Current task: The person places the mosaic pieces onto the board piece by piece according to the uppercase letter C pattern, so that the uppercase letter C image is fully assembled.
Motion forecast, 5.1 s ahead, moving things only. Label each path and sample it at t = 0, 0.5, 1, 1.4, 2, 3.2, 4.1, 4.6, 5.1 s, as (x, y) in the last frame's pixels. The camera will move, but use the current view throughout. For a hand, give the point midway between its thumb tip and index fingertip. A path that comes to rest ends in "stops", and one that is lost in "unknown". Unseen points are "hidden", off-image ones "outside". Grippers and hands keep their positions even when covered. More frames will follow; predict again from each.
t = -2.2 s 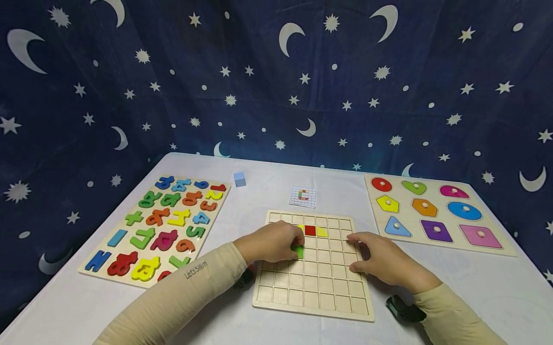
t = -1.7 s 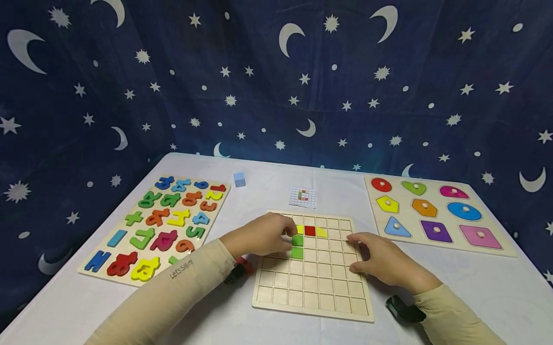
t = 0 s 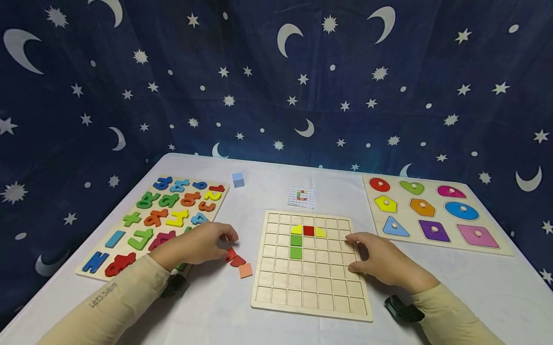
red quarter-circle tile: (232, 255) (232, 255) (234, 250) (235, 247) (239, 246) (239, 247) (268, 253) (287, 262) (292, 267)
left hand: (233, 251) (234, 255) (238, 250) (237, 248) (240, 250) (241, 249) (271, 256) (289, 263) (291, 266)

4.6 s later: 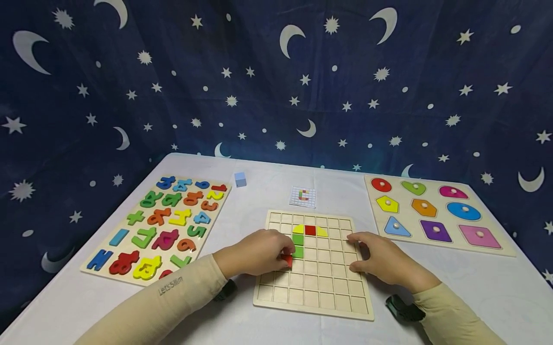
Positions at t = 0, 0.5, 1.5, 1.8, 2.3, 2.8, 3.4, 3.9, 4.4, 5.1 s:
red quarter-circle tile: (289, 261) (294, 266) stops
left hand: (291, 262) (292, 265) (297, 263) (298, 265) (299, 264) (292, 252) (272, 244) (259, 244) (248, 247) (249, 264)

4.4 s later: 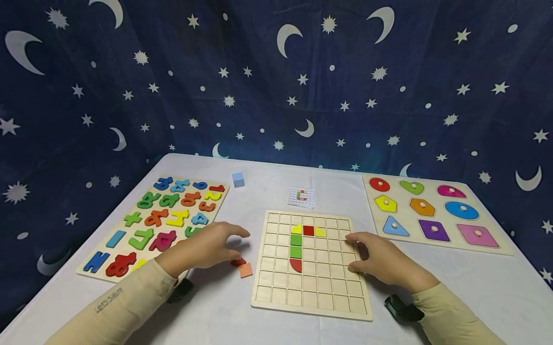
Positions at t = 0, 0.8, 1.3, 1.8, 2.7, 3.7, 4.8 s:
orange square tile: (245, 270) (245, 270) (247, 269) (249, 265) (251, 262) (252, 259) (257, 257)
left hand: (246, 248) (247, 265) (248, 266) (249, 261) (252, 265) (252, 261) (257, 258)

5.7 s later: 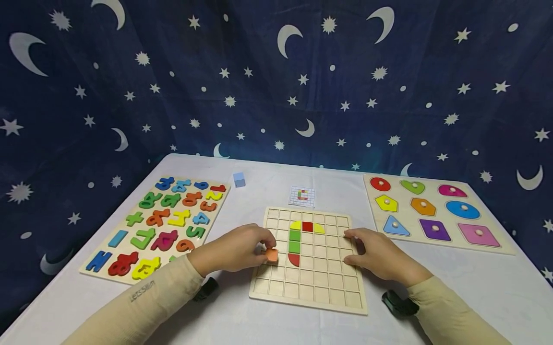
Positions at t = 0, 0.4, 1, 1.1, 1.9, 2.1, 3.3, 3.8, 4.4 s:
orange square tile: (272, 255) (289, 254) (300, 250) (301, 251) (303, 256) stops
left hand: (272, 256) (289, 253) (302, 251) (303, 252) (303, 256) (305, 257) (303, 258) (298, 244) (267, 241)

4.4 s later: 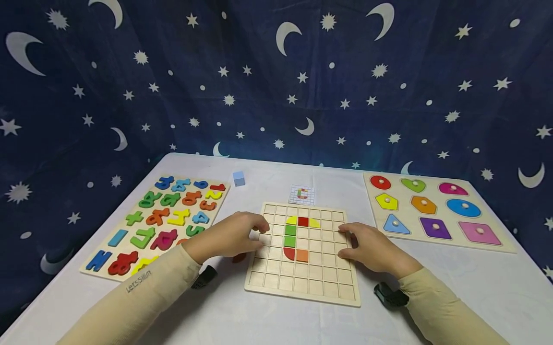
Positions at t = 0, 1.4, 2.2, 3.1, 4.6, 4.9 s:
red quarter-circle tile: (239, 258) (239, 257) (244, 249) (286, 248) (312, 257) (315, 258)
left hand: (267, 240) (239, 259) (244, 253) (286, 250) (313, 258) (314, 259)

